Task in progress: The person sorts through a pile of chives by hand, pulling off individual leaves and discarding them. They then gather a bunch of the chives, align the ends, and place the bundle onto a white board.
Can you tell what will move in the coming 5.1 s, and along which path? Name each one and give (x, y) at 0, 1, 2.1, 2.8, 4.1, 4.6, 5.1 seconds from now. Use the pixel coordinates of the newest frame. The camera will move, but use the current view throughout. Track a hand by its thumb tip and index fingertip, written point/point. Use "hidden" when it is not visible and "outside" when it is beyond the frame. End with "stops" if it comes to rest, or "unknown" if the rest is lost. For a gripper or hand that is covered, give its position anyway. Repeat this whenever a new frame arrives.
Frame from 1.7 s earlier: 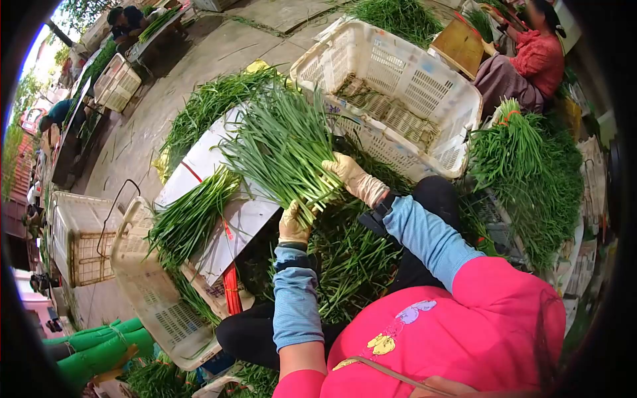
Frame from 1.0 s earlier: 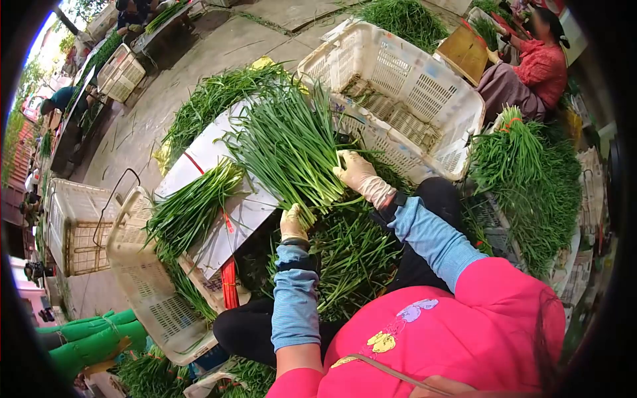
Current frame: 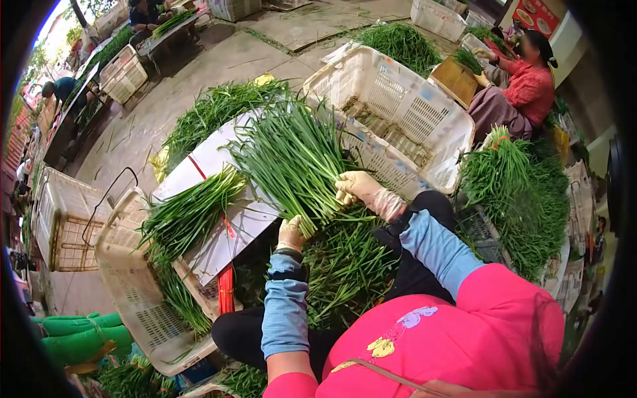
large bunch of loose chives: (293, 165) (304, 168) (304, 168) (304, 168) (282, 161) (281, 164) (278, 166)
single chive stalk: hidden (334, 230) (291, 268) (477, 219) hidden hidden hidden
left hand: (298, 216)/(299, 215) (296, 217)/(297, 216) (250, 267)/(249, 261) (285, 217)/(287, 216) (292, 223)/(291, 224) (280, 218)/(292, 215) (286, 221)/(266, 222)
right hand: (337, 183)/(336, 187) (360, 241)/(357, 238) (336, 275)/(324, 259) (488, 249)/(486, 246) (278, 186)/(285, 181) (274, 185)/(272, 184) (277, 178)/(274, 176)

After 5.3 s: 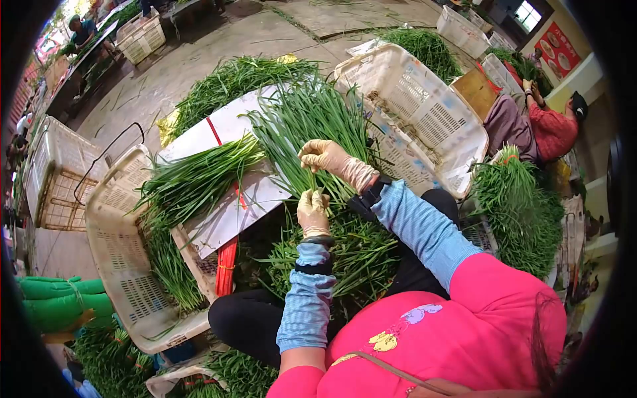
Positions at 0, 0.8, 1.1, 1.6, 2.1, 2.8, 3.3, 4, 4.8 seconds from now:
left hand: (317, 191)/(315, 188) (296, 196)/(306, 195) (299, 197)/(306, 197) (300, 193)/(304, 195) (300, 188)/(316, 191) (286, 193)/(294, 198) (291, 197)/(298, 197) (311, 195)/(307, 192) (308, 199)/(305, 199)
right hand: (302, 158)/(300, 157) (299, 168)/(303, 162) (303, 165)/(308, 159) (299, 163)/(300, 163) (308, 170)/(307, 167) (325, 155)/(320, 160) (300, 170)/(305, 163) (292, 174)/(295, 175) (298, 163)/(301, 159)

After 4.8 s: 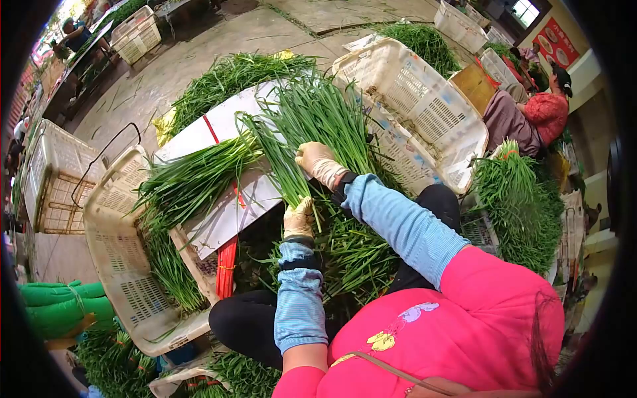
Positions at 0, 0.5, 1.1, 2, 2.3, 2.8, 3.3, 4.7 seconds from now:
left hand: (308, 196)/(305, 197) (308, 197)/(305, 197) (303, 194)/(302, 195) (309, 191)/(310, 191) (321, 190)/(319, 186) (320, 190)/(317, 188) (319, 191)/(318, 192) (299, 195)/(301, 195)
right hand: (297, 160)/(300, 156) (308, 155)/(310, 152) (318, 165)/(317, 157) (312, 162)/(316, 161) (308, 168)/(309, 167) (313, 158)/(317, 158) (329, 160)/(327, 162) (340, 163)/(343, 156)

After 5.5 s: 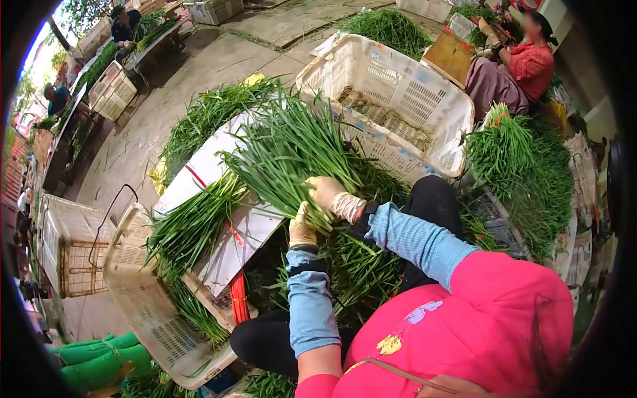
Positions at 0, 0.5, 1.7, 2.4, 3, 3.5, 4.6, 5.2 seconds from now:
left hand: (302, 203)/(306, 201) (302, 208)/(307, 206) (307, 207)/(307, 204) (307, 204)/(308, 202) (310, 203)/(295, 194) (313, 192)/(300, 178) (312, 194)/(287, 176) (330, 200)/(326, 194)
right hand: (310, 191)/(306, 180) (333, 168)/(342, 153) (326, 168)/(329, 161) (278, 148)/(280, 145) (275, 150)/(277, 143) (290, 134)/(294, 131) (330, 122)/(324, 121) (330, 116)/(317, 123)

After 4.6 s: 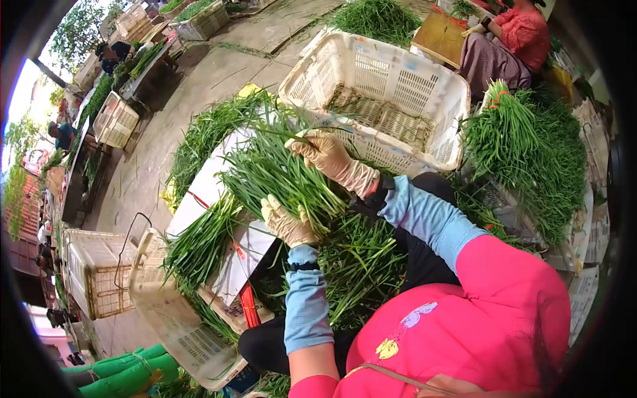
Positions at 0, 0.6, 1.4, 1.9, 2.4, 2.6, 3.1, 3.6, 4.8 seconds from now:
single chive leaf: hidden hidden hidden (329, 186) (496, 182) hidden hidden hidden hidden
left hand: (299, 208)/(271, 196) (315, 213)/(313, 207) (288, 218)/(285, 214) (291, 219)/(290, 221) (302, 218)/(295, 214) (320, 205)/(307, 192) (308, 203)/(295, 190) (304, 205)/(292, 193) (303, 205)/(286, 192)
right hand: (294, 146)/(290, 144) (292, 140)/(283, 148) (321, 198)/(323, 186) (353, 203)/(351, 192) (517, 202)/(518, 196) (478, 176)/(476, 181) (370, 143)/(362, 152) (331, 179)/(333, 183) (272, 138)/(274, 139)

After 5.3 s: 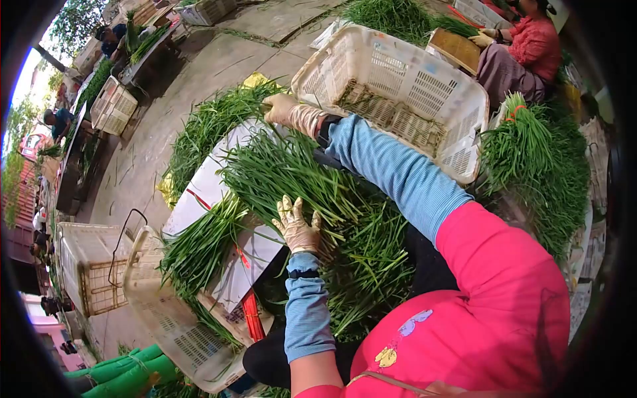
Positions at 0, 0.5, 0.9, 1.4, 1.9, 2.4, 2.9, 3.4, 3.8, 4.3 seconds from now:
single chive leaf: (261, 107) (256, 82) hidden hidden hidden hidden hidden hidden hidden hidden
single chive leaf: hidden hidden hidden (312, 196) (386, 149) (505, 190) hidden hidden hidden hidden
left hand: (315, 214)/(299, 199) (316, 214)/(300, 199) (316, 215)/(300, 199) (308, 207)/(294, 191) (311, 209)/(299, 193) (315, 244)/(303, 227) (313, 256)/(304, 246) (287, 241)/(274, 239) (286, 227)/(267, 231) (294, 200)/(277, 208)
right hand: (261, 121)/(263, 110) (268, 94)/(268, 106) (321, 179)/(324, 171) (322, 209)/(322, 207) (416, 168)/(406, 175) (511, 205)/(504, 209) (498, 213)/(495, 209) (363, 194)/(362, 186) (344, 200)/(346, 190) (324, 207)/(335, 193)

